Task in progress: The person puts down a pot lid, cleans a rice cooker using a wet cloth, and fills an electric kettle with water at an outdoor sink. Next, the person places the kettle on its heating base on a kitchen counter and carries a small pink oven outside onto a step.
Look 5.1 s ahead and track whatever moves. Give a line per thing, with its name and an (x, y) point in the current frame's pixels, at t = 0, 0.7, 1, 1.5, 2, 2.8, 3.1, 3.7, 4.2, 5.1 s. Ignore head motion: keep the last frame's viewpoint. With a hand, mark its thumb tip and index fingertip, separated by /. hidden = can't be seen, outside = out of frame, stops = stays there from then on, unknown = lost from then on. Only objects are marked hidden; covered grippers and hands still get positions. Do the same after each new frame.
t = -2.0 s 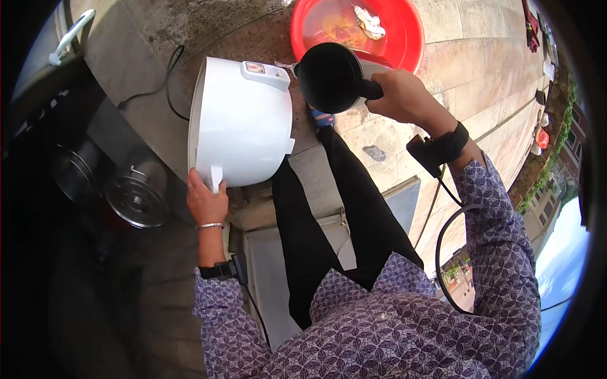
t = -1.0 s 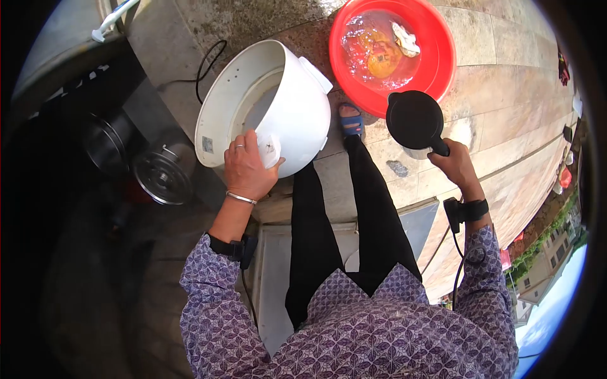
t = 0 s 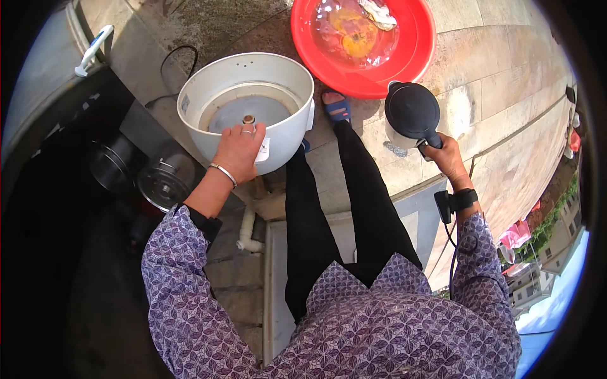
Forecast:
white rice cooker: (247, 111) (253, 91) (274, 79) (277, 71) (258, 83) (241, 88) (249, 96) (257, 84) (252, 85) (230, 96)
black electric kettle: (411, 115) (424, 124) (431, 131) (432, 139) (420, 133) (405, 120) (407, 123) (427, 119) (455, 109) (443, 59)
left hand: (248, 154)/(259, 125) (259, 106)/(277, 87) (305, 70)/(307, 61) (308, 112)/(312, 93) (283, 132)/(297, 97) (265, 95)/(224, 75) (286, 133)/(259, 105) (276, 138)/(254, 106) (276, 133)/(257, 106) (272, 132)/(259, 109)
right hand: (425, 144)/(428, 145) (431, 157)/(431, 156) (436, 162)/(435, 161) (434, 168)/(433, 167) (428, 164)/(429, 163) (418, 155)/(422, 152) (420, 157)/(423, 154) (429, 144)/(430, 144) (469, 135)/(468, 133) (448, 26)/(455, 36)

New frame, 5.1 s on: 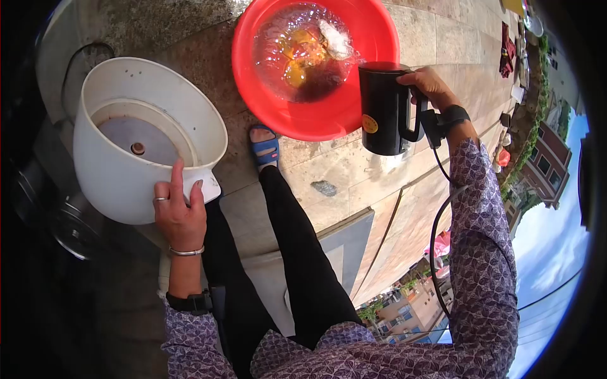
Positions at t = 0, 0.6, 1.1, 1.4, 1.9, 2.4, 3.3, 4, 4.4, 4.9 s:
white rice cooker: (149, 139) (144, 140) (141, 141) (140, 142) (142, 144) (154, 144) (189, 134) (183, 120) (174, 113) (170, 109)
black electric kettle: (386, 108) (397, 100) (401, 88) (399, 79) (398, 105) (395, 129) (339, 174) (331, 176) stops
left hand: (193, 184)/(180, 159) (191, 185)/(177, 162) (195, 186)/(180, 162) (198, 184)/(182, 160) (197, 185)/(182, 161) (197, 183)/(182, 159) (206, 182)/(196, 158) (208, 183)/(194, 159) (204, 194)/(188, 172) (209, 187)/(190, 167)
right hand: (401, 76)/(405, 85) (394, 74)/(405, 76) (386, 63)/(395, 60) (381, 54)/(386, 49) (384, 80)/(390, 75) (401, 103)/(410, 107) (339, 195)/(340, 194) (327, 151)/(326, 151) (326, 43)/(331, 41) (327, 40)/(336, 40)

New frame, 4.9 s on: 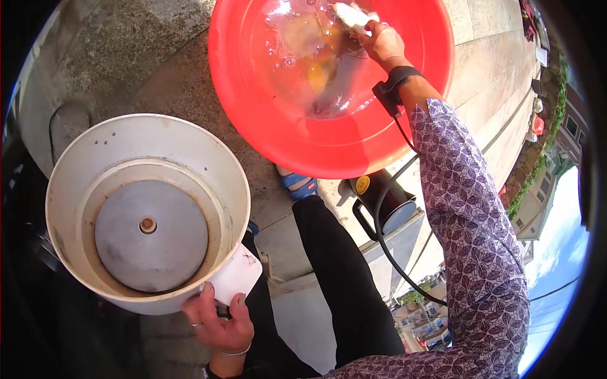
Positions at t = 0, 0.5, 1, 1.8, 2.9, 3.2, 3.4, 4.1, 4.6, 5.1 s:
white rice cooker: (148, 213) (145, 221) (142, 223) (144, 228) (155, 220) stops
stained white cloth: (353, 16) (361, 33) (323, 69) (374, 125) (498, 274) (506, 241) (450, 186) (303, 160) (317, 165) (299, 160)
left hand: (236, 295)/(204, 282) (225, 295)/(194, 284) (219, 298)/(187, 288) (204, 319)/(171, 308) (415, 219)/(448, 174) (428, 204)/(443, 178) (421, 174)/(404, 156) (282, 170)/(272, 170) (288, 170)/(242, 155) (288, 178)/(263, 156)
right hand: (358, 28)/(368, 25) (414, 33)/(410, 37) (372, 105)/(372, 107) (443, 168)/(442, 171) (499, 304)/(505, 304) (530, 237)/(529, 227) (458, 209)/(444, 208) (373, 209)/(364, 206) (368, 243)/(361, 242) (373, 226)/(372, 222)

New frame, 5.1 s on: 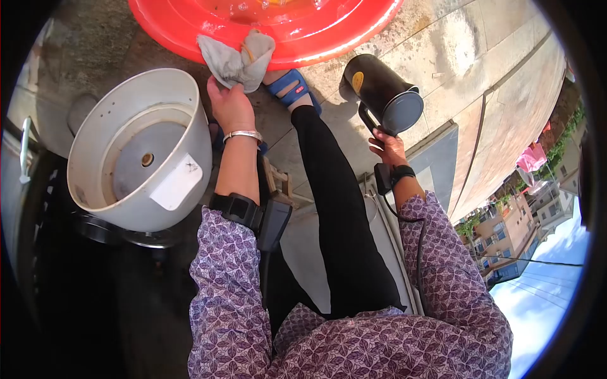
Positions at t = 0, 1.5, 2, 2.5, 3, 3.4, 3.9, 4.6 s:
black electric kettle: (383, 93) (481, 291) (490, 264) (471, 284) (421, 324) (400, 324) (386, 321) (381, 320)
stained white cloth: (237, 60) (472, 334) hidden hidden hidden hidden hidden hidden
left hand: (239, 81)/(216, 70) (507, 271)/(509, 254) (505, 265)/(503, 258) (478, 292)/(475, 287) (448, 293)/(446, 291) (415, 305)/(414, 304) (374, 315)/(371, 315) (368, 311)/(364, 314)
right hand: (377, 128)/(377, 126) (475, 309)/(463, 308) (483, 290)/(481, 289) (467, 294)/(468, 293) (417, 338)/(421, 333) (397, 337)/(399, 332) (387, 334)/(389, 329) (384, 333)/(385, 329)

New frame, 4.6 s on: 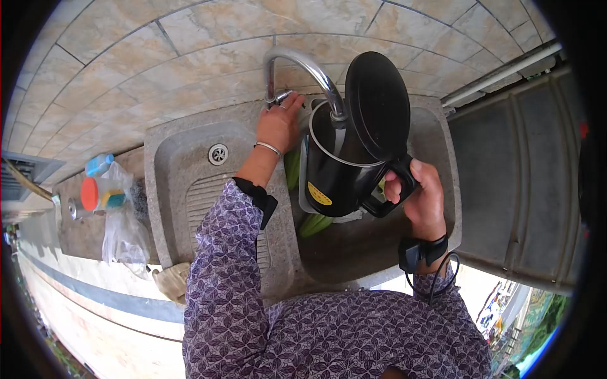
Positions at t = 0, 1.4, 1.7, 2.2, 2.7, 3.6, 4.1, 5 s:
black electric kettle: (347, 161) (343, 184) (348, 176) (348, 162) (343, 168) (334, 178) (331, 177) (327, 177)
left hand: (293, 117)/(301, 98) (286, 175)/(279, 156) (283, 106)/(261, 103) (302, 94)/(305, 101) (304, 102)/(305, 111) (295, 185)/(299, 180) (297, 185)/(297, 179) (293, 188)/(295, 174)
right hand: (416, 162)/(391, 174) (407, 175)/(386, 190) (410, 172)/(389, 185) (410, 169)/(389, 181) unknown

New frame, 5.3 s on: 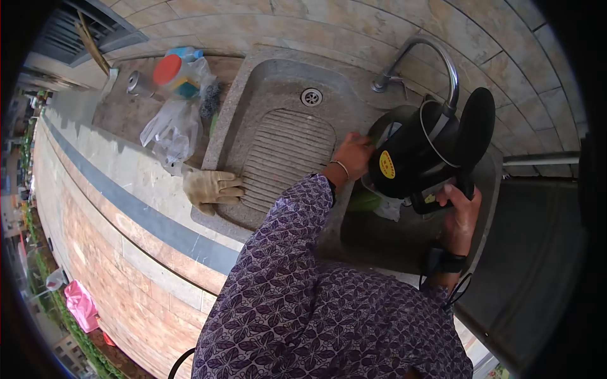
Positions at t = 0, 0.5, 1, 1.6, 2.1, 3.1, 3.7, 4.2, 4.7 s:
black electric kettle: (417, 152) (423, 150) (424, 151) (424, 151) (422, 151) (418, 159) (413, 129) stops
left hand: (367, 158)/(373, 147) (367, 157)/(376, 147) (367, 155)/(374, 147) (367, 155)/(375, 147) (369, 154)/(374, 148) (388, 137)/(388, 148) (367, 109)/(373, 115) (364, 110)/(364, 114) (365, 111)/(363, 113)
right hand: (449, 184)/(449, 182) (447, 190)/(451, 184) (448, 190)/(451, 185) (445, 193)/(451, 187) (442, 198)/(448, 190) (450, 195)/(456, 186) (442, 169)/(448, 157) stops

